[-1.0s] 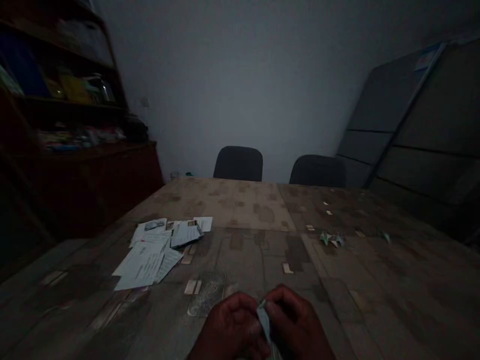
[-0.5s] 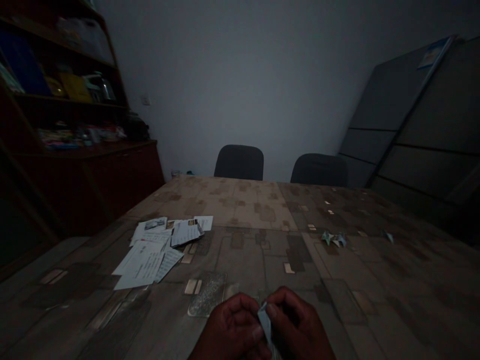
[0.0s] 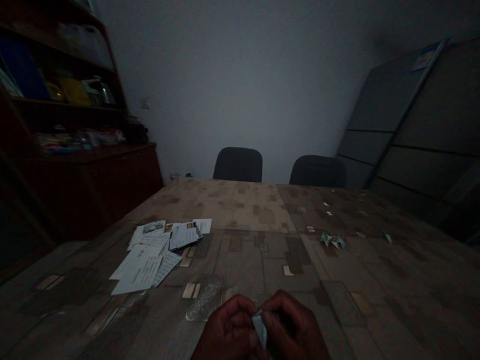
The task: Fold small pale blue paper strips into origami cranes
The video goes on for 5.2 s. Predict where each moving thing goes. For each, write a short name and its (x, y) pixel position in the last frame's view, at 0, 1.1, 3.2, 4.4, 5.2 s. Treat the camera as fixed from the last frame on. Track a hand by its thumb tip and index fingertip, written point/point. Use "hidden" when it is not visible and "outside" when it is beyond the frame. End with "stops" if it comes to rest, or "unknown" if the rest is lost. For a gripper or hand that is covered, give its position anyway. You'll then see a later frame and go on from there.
pale blue folded origami paper: (259, 327) (256, 314) (260, 314) (255, 317) (255, 312)
right hand: (263, 314)/(261, 325) (265, 316)/(263, 308) (269, 305)/(269, 318) (266, 307)/(266, 320) (260, 314)/(261, 300)

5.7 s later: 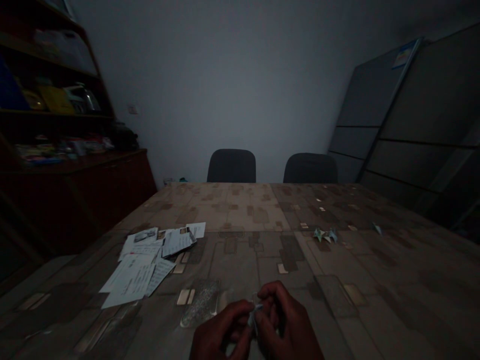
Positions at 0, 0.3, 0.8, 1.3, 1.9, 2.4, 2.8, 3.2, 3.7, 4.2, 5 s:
right hand: (259, 316)/(258, 306) (259, 315)/(256, 312) (255, 319)/(254, 309) (257, 317)/(254, 308) (259, 316)/(255, 306) (261, 317)/(257, 314) (262, 320)/(256, 318) (262, 317)/(256, 323) (262, 320)/(255, 324) (262, 318)/(253, 323) (263, 319)/(251, 324)

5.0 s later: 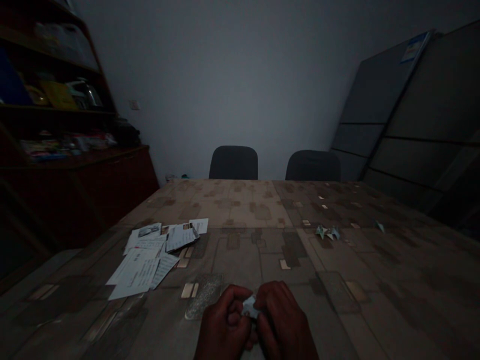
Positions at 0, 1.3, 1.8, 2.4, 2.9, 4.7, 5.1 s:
pale blue folded origami paper: (251, 307) (250, 314) (255, 313) (256, 320) (256, 315) (251, 318) (251, 314)
left hand: (248, 319)/(251, 303) (256, 307)/(255, 300) (250, 297)/(256, 297) (257, 312)/(257, 300) (260, 314)/(254, 302) (251, 327)/(257, 305) (251, 323)/(252, 305)
right hand: (266, 313)/(254, 317) (260, 309)/(256, 309) (262, 306)/(259, 308) (264, 313)/(257, 310) (270, 320)/(261, 313) (263, 317)/(255, 314) (265, 316)/(257, 312)

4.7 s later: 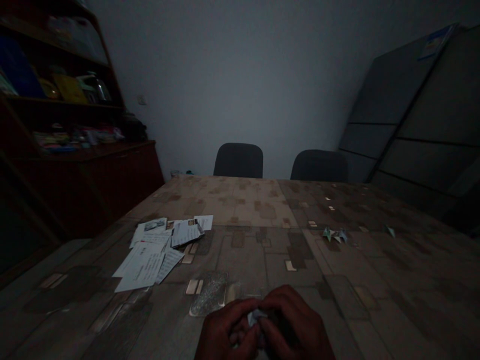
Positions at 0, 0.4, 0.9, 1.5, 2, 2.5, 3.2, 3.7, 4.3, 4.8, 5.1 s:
pale blue folded origami paper: (256, 318) (256, 315) (262, 325) (258, 334) (255, 319) (257, 316) (255, 313) (256, 322) (259, 325) (260, 320) (259, 325)
left hand: (255, 327)/(262, 305) (256, 323)/(257, 305) (259, 313)/(263, 310) (264, 319)/(263, 320) (263, 319)/(251, 305) (261, 326)/(253, 303) (258, 323)/(250, 310) (261, 325)/(252, 295) (268, 312)/(254, 327) (269, 313)/(252, 331) (270, 314)/(256, 325)
right hand: (269, 319)/(261, 315) (270, 317)/(262, 313) (272, 311)/(265, 315) (267, 317)/(262, 321) (267, 315)/(260, 316) (268, 321)/(257, 317) (267, 315)/(259, 316) (265, 317)/(260, 320) (267, 313)/(265, 322) (271, 307)/(269, 315) (269, 310)/(267, 319)

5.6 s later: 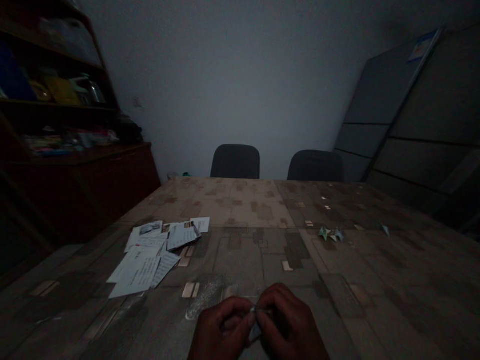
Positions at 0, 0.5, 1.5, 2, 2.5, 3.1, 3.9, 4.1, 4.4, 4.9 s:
pale blue folded origami paper: (254, 325) (251, 321) (253, 331) (256, 333) (257, 340) (254, 336) (252, 338) (253, 337) (255, 340) (254, 335)
left hand: (260, 314)/(257, 322) (253, 302)/(247, 321) (257, 308)/(249, 331) (260, 310)/(247, 328) (258, 320)/(248, 337) (261, 306)/(250, 330) (253, 310)/(249, 333) (257, 309)/(250, 333) (255, 314)/(250, 337) (255, 311)/(252, 331)
right hand: (263, 314)/(259, 320) (268, 307)/(261, 309) (255, 315)/(257, 315) (260, 313)/(258, 313) (266, 315)/(264, 323) (258, 318)/(258, 319) (256, 316)/(260, 320) (256, 314)/(261, 321) (256, 316)/(259, 321) (260, 312)/(264, 318)

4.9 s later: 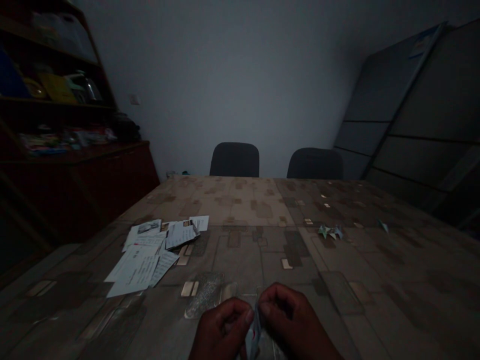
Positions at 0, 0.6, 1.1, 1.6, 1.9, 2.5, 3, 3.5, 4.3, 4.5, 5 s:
pale blue folded origami paper: (253, 333) (256, 337) (260, 333) (254, 328) (255, 321) (255, 330) (255, 330) (252, 318) (254, 325) (255, 321) (256, 318)
left hand: (254, 309)/(251, 329) (258, 314)/(254, 333) (262, 323)/(258, 323) (258, 310)/(242, 319) (259, 328)/(247, 315) (255, 329)/(248, 315) (257, 332)/(248, 313) (254, 320)/(244, 308) (259, 328)/(250, 310) (258, 327)/(250, 309) (255, 329)/(249, 305)
right hand: (259, 310)/(263, 316) (256, 316)/(259, 317) (265, 309)/(269, 315) (261, 323)/(262, 318) (262, 318)/(264, 316) (262, 320)/(264, 319) (263, 320)/(260, 319) (265, 325)/(256, 309) (263, 320)/(264, 321) (263, 304)/(270, 316) (264, 306)/(266, 316)

